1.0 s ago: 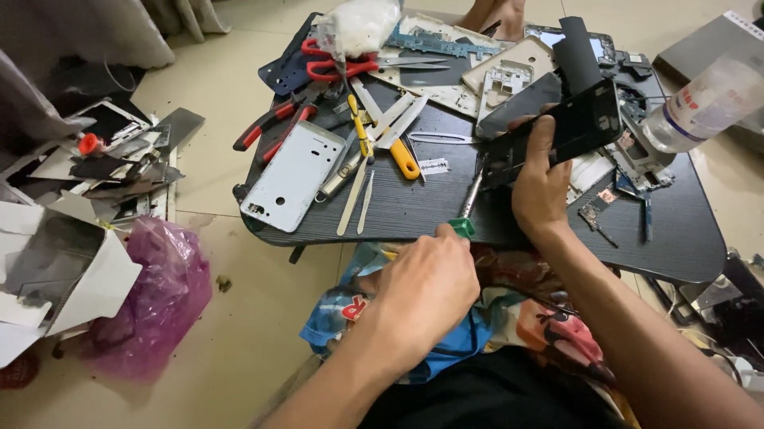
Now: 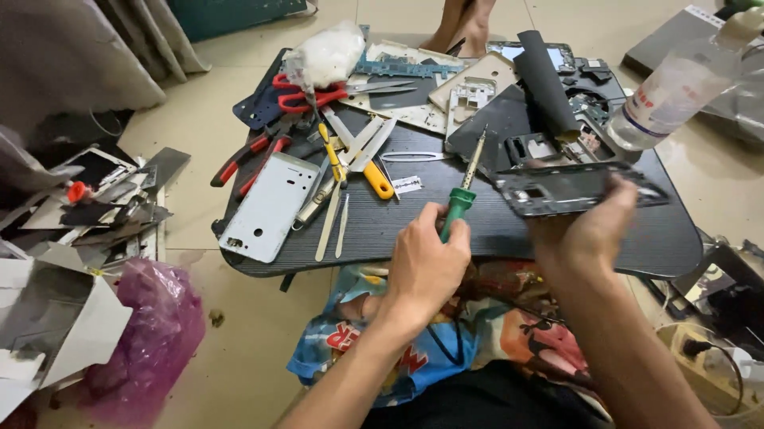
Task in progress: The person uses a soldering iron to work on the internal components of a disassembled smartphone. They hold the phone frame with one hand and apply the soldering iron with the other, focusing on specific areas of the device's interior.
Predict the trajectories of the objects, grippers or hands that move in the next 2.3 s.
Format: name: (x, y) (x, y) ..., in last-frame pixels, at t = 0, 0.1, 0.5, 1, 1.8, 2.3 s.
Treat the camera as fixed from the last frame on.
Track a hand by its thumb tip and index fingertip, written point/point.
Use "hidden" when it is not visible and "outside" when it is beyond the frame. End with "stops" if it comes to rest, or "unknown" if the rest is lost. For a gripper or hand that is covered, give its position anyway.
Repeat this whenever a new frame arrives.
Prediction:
green-handled soldering iron: (462, 197) (470, 196) (463, 207) (468, 212) (474, 213) (560, 184)
black smartphone frame: (579, 191) (562, 190) (517, 162) (522, 182) (512, 168) (483, 156)
left hand: (458, 223)/(458, 226) (465, 217)/(450, 199) (441, 172)/(465, 192) (475, 181)/(461, 187) (472, 183)/(465, 192) (444, 187)/(443, 195)
right hand: (614, 176)/(585, 165) (596, 162)/(569, 163) (538, 152)/(474, 167) (470, 161)/(449, 209) (478, 199)/(486, 215) (558, 192)/(546, 190)

